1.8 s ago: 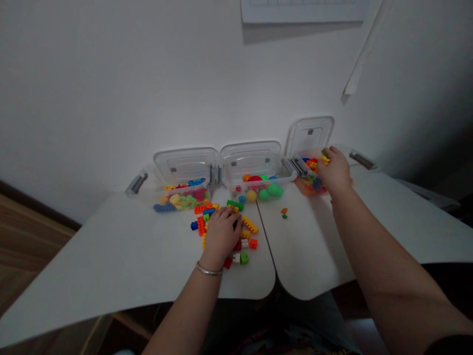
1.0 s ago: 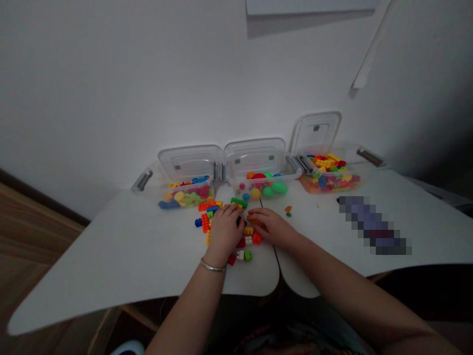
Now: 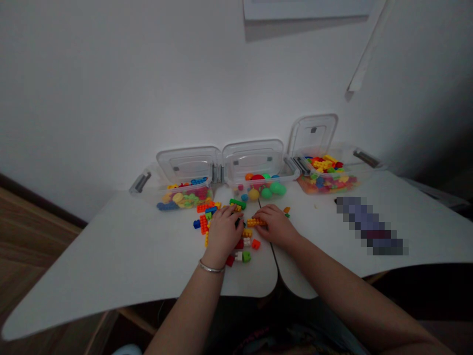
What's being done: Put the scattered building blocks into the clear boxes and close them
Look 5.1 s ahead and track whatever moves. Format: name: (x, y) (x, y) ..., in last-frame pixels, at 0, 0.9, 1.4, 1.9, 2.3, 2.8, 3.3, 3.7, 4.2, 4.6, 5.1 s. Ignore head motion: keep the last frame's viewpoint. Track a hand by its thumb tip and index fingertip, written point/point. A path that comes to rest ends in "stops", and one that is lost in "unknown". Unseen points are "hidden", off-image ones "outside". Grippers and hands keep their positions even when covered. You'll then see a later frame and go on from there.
long yellow block: (255, 223) (323, 152) (321, 158) (321, 158) (321, 158) (321, 158) hidden hidden hidden hidden hidden
long green block: (237, 203) (237, 203) (242, 205) (249, 205) (259, 212) (257, 212) (324, 157) (318, 160) stops
right hand: (258, 225)/(253, 219) (326, 158)/(331, 145) (279, 193)/(272, 184) (258, 216)/(247, 208) (260, 218)/(254, 209) (260, 217)/(258, 211) (319, 167)/(324, 157) (316, 164)/(325, 151) (258, 216)/(249, 211) (255, 222)/(248, 213) (254, 224)/(250, 217)

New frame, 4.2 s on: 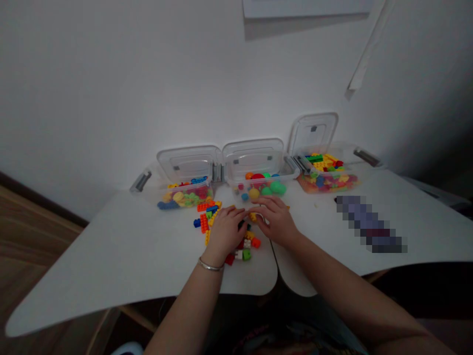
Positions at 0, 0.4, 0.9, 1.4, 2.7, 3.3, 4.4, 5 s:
small yellow square block: (253, 216) (254, 216) (253, 220) (272, 194) hidden hidden hidden hidden
medium yellow block: (250, 235) (250, 235) (250, 235) (250, 235) (247, 228) (255, 214) (284, 190) (331, 163)
long dark teal block: hidden hidden (245, 223) hidden (244, 218) (247, 210) stops
left hand: (245, 223)/(248, 213) (244, 221)/(246, 212) (241, 217)/(243, 204) (238, 216)/(241, 205) (238, 212)/(240, 204) (244, 218)/(247, 212) stops
right hand: (258, 215)/(248, 210) (254, 221)/(248, 213) (253, 223)/(250, 216) (272, 200)/(273, 188) (248, 233)/(241, 226) (260, 213)/(257, 212) (284, 195)/(284, 184) (338, 166)/(338, 159)

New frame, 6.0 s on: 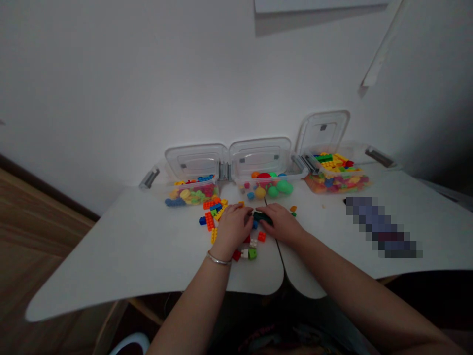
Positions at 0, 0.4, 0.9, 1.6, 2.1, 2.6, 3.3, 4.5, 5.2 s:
long dark teal block: (262, 217) (260, 217) (263, 217) (320, 164) (350, 160) (345, 165) stops
small orange block: (262, 237) (262, 237) (262, 237) (262, 237) (262, 237) (262, 237) (263, 222) hidden (332, 162)
right hand: (263, 221)/(256, 213) (264, 214)/(259, 210) (260, 219)/(261, 212) (316, 170)/(318, 162) (345, 162)/(348, 156) (275, 212)/(269, 207) (261, 225)/(254, 215) unknown

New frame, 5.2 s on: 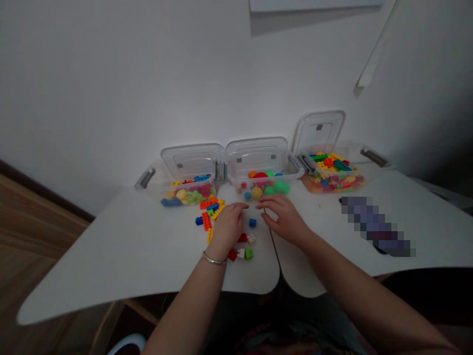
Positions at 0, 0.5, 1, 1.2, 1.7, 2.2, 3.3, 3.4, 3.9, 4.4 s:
small blue block: (252, 223) (252, 223) (254, 220) (254, 223) (294, 180) (345, 152) (346, 162) stops
yellow studded block: hidden hidden hidden hidden hidden hidden (255, 215) (259, 216) (260, 216) (280, 187)
right hand: (264, 213)/(257, 208) (258, 226)/(248, 225) (257, 221)/(251, 218) (257, 228)/(252, 220) (295, 184)/(293, 177) (343, 155)/(345, 150) (256, 222)/(248, 213) (257, 220)/(252, 213) (255, 223)/(254, 214) (278, 193)/(282, 184)

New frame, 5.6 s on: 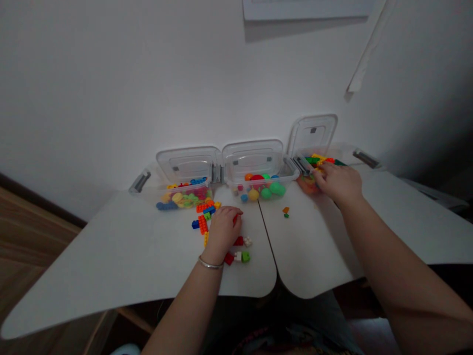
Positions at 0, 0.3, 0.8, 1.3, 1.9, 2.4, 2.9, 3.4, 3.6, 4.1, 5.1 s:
long red block: (239, 241) (239, 241) (239, 241) (238, 237) (249, 226) (252, 219) (253, 216) (256, 210) (258, 207) (260, 201) (330, 163)
small white block: (237, 256) (237, 256) (237, 256) (237, 256) (240, 250) (241, 245) hidden hidden hidden hidden hidden
left hand: (238, 218)/(243, 215) (238, 217)/(243, 215) (230, 208)/(238, 207) (222, 209)/(235, 205) (252, 269)/(250, 241) (240, 222)/(238, 224) (246, 226)/(243, 207) (249, 221)/(247, 212) (258, 231)/(258, 219) (267, 236)/(267, 231) (252, 227)/(256, 222)
right hand: (314, 170)/(321, 168) (312, 166)/(324, 171) (267, 212)/(260, 206) (248, 238)/(241, 235) (254, 228)/(249, 222) (257, 222)/(253, 217) (258, 220)/(255, 215) (260, 216)/(259, 211) (261, 213)/(262, 208) (260, 208)/(262, 205) (328, 162)/(328, 158)

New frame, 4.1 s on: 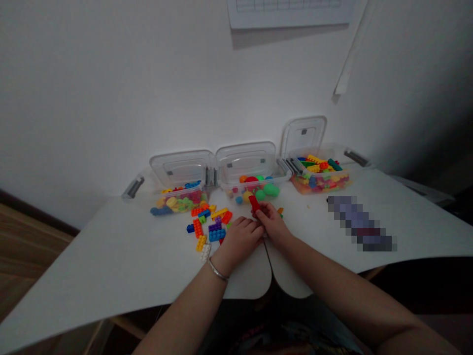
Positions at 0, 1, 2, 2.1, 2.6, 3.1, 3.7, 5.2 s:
long red block: (254, 203) (322, 163) hidden hidden hidden hidden hidden hidden
small white block: hidden hidden (248, 222) (249, 222) (265, 204) (336, 154) hidden hidden
small lime green block: hidden hidden hidden hidden hidden hidden (243, 224) (320, 163)
left hand: (262, 237)/(262, 233) (247, 229)/(251, 224) (244, 225)/(246, 221) (245, 226)/(247, 220) (235, 226)/(233, 217) (236, 226)/(235, 223) (240, 227)/(243, 216) (236, 226)/(237, 214)
right hand: (255, 210)/(256, 206) (319, 162)/(320, 158) (248, 225)/(245, 217) (249, 225)/(246, 218) (264, 207)/(263, 200) (332, 157)/(334, 150) (320, 166)/(316, 160) (318, 168)/(327, 163)

